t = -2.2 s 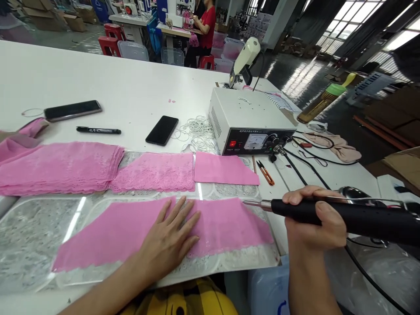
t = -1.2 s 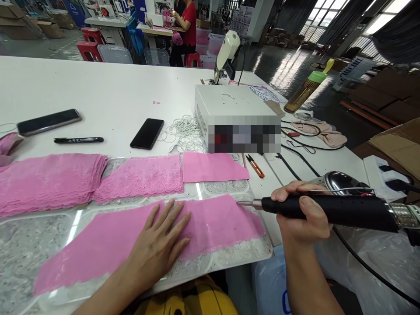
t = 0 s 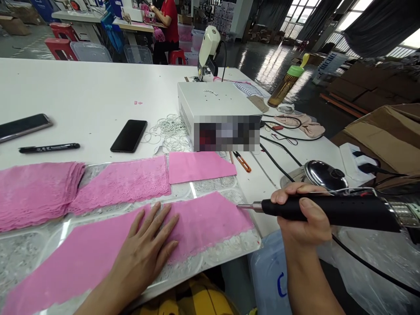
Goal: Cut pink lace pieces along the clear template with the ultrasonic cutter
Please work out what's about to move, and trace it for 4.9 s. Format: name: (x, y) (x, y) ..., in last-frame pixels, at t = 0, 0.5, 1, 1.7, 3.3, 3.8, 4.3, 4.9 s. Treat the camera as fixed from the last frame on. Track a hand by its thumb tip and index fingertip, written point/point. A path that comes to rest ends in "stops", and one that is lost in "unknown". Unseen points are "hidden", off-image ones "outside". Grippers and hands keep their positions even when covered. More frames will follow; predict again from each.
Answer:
black handheld ultrasonic cutter: (333, 211) (350, 223) (358, 230) (359, 232) hidden hidden (215, 304) (215, 304)
lined pink lace piece: (207, 221) (207, 221) (207, 221) (207, 221) (110, 260) (92, 276) (88, 277) (96, 267)
left hand: (173, 238)/(179, 215) (173, 238)/(180, 215) (173, 238)/(180, 215) (173, 238)/(180, 214) (35, 272)/(46, 276) outside/(23, 314) outside/(30, 307) outside
right hand: (305, 203)/(303, 195) (324, 215)/(322, 205) (334, 221)/(330, 211) (329, 220)/(324, 211) unknown

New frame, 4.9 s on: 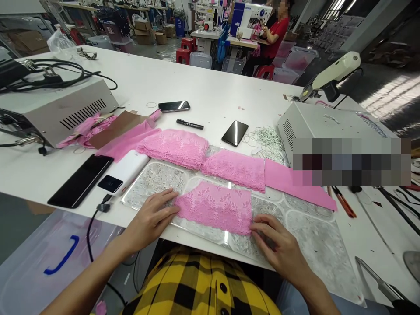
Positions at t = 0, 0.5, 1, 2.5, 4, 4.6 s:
lined pink lace piece: (217, 207) (215, 209) (219, 186) (171, 145) stops
left hand: (172, 212)/(181, 210) (174, 214)/(181, 212) (178, 159)/(177, 166) (218, 167)/(218, 160) (211, 170)/(211, 164) (203, 169)/(202, 172)
right hand: (257, 230)/(251, 228) (251, 235)/(246, 230) unknown

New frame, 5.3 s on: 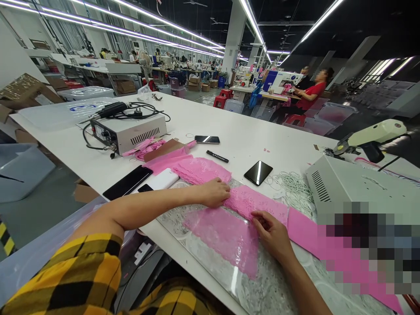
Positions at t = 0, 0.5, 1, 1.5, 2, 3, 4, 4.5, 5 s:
sheer pink lace piece: (256, 204) (256, 204) (256, 204) (255, 205) (255, 209) (327, 245) outside outside outside
left hand: (223, 201)/(221, 202) (222, 198)/(220, 202) (227, 203)/(229, 197) (240, 197)/(238, 200) (248, 204)/(251, 194) (282, 235)/(281, 232) (240, 292)/(252, 262) (235, 287)/(246, 252) (238, 253)/(253, 239)
right hand: (252, 216)/(250, 215) (252, 217)/(250, 215) (252, 217)/(250, 215) (251, 212)/(252, 206) (248, 192)/(250, 196) (389, 276)/(380, 274) outside outside/(281, 304) outside/(317, 297)

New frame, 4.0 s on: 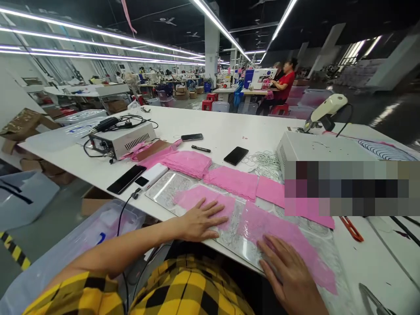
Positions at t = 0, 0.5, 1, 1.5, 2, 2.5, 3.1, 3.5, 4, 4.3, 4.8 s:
sheer pink lace piece: (205, 205) (205, 207) (202, 200) (212, 188) stops
sheer pink lace piece: (285, 242) (283, 241) (276, 236) (269, 225) (269, 225) (269, 225) (269, 225) hidden hidden hidden hidden
plain pink fabric piece: (292, 201) (292, 201) (292, 201) (292, 201) (292, 201) (287, 193) (281, 223) (281, 237) (281, 238) (282, 239) (285, 239)
left hand: (219, 238)/(228, 219) (216, 237)/(224, 213) (216, 214)/(227, 202) (265, 195)/(268, 189) (266, 194)/(268, 190) (272, 189)/(273, 186) (255, 217)/(252, 220) (249, 232)/(245, 235) (249, 237)/(244, 239) stops
right hand: (264, 263)/(260, 242) (247, 258)/(244, 236) (271, 241)/(268, 226) (286, 194)/(289, 195) (289, 198)/(287, 198) (278, 198)/(279, 194) (312, 242)/(301, 232) (307, 265)/(294, 253) (296, 268)/(290, 252) (275, 257)/(269, 249) (262, 247)/(257, 243)

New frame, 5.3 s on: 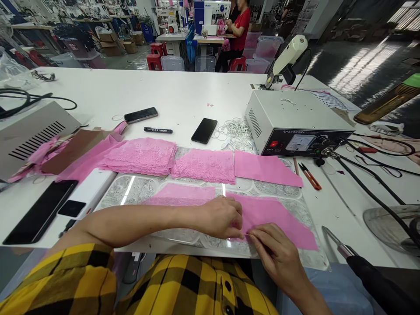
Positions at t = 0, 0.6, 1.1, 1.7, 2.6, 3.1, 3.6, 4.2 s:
plain pink fabric piece: (266, 168) (266, 168) (266, 168) (266, 168) (194, 199) (198, 211) (195, 210) (191, 210)
left hand: (242, 240)/(236, 232) (238, 228)/(233, 232) (234, 224)/(232, 232) (237, 221)/(235, 230) (197, 168)/(205, 195) (182, 200)/(182, 203) (165, 201)/(174, 194) (154, 202)/(167, 192)
right hand: (253, 235)/(249, 236) (253, 235)/(247, 236) (254, 234)/(248, 235) (276, 232)/(266, 228) (193, 200)/(184, 204) (222, 197)/(222, 198) (215, 192)/(215, 198) (211, 225)/(206, 223)

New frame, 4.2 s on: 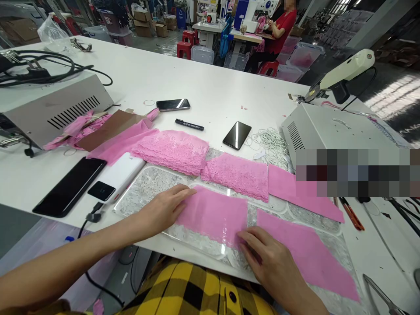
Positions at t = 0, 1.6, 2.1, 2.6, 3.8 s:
black handheld ultrasonic cutter: (390, 305) (390, 305) outside outside outside
plain pink fabric piece: (213, 215) (197, 200) stops
left hand: (184, 201)/(196, 192) (262, 250)/(285, 258) (314, 274)/(333, 270) (309, 266)/(326, 260) (311, 265)/(327, 260)
right hand: (245, 242)/(238, 238) (337, 302)/(333, 294) outside outside outside

